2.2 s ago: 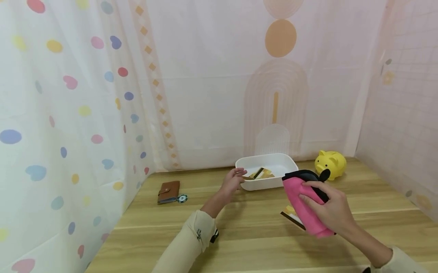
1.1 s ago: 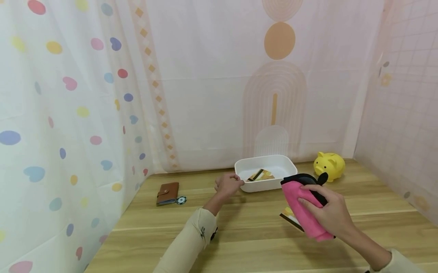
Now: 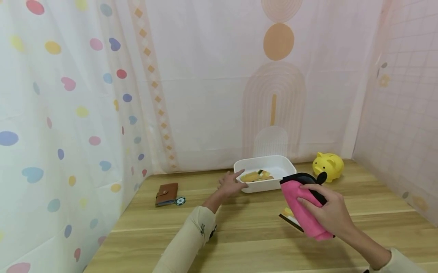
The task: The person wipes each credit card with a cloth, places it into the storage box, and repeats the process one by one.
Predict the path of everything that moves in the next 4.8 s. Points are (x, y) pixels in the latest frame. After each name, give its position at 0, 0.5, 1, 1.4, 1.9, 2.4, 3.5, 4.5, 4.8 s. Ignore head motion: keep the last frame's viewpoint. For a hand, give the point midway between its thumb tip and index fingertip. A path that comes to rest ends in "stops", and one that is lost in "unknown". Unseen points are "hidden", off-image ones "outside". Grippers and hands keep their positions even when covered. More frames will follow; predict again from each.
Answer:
pink and black cloth: (305, 205) (309, 205) (319, 209) (321, 210) (317, 211) (314, 212) (303, 217) (296, 215) (295, 214)
gold credit card: (292, 219) (292, 219) (292, 219) (294, 218) (293, 220) (287, 219) (276, 204) (275, 211) (275, 208)
left hand: (235, 176) (251, 189) (274, 214) (275, 215) (274, 215) (268, 216) (264, 201) stops
right hand: (288, 194) (293, 194) (302, 197) (304, 197) (300, 198) (296, 199) (285, 204) (278, 204) (277, 204)

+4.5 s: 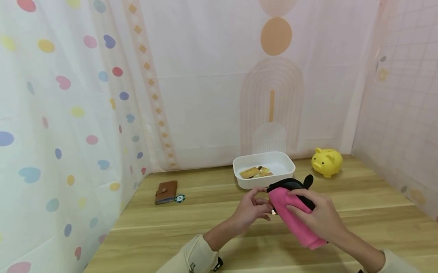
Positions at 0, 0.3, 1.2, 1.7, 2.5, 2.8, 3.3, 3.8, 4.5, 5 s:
pink and black cloth: (295, 211) (293, 210) (298, 202) (303, 201) (309, 200) (310, 201) (304, 205) (301, 204) (285, 203) (281, 201)
gold credit card: (273, 207) (273, 205) (273, 198) (275, 196) (275, 193) (275, 191) (263, 189) (262, 185) (261, 193) (263, 189)
left hand: (261, 199) (262, 200) (257, 198) (255, 197) (253, 197) (252, 195) (247, 192) (242, 190) (252, 197) (254, 197)
right hand: (277, 200) (275, 200) (281, 194) (286, 192) (292, 189) (292, 190) (287, 194) (285, 194) (269, 196) (266, 193)

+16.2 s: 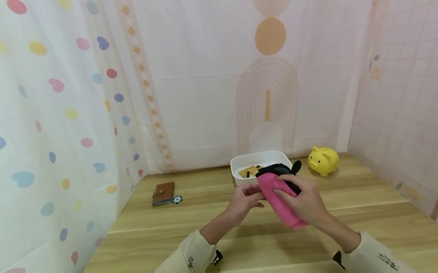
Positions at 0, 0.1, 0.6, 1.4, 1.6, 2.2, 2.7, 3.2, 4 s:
pink and black cloth: hidden (279, 194) (291, 193) (302, 193) (302, 193) (303, 192) (307, 194) stops
gold credit card: hidden hidden (266, 189) (265, 198) (264, 209) (264, 212) (262, 214) (262, 206) (247, 172)

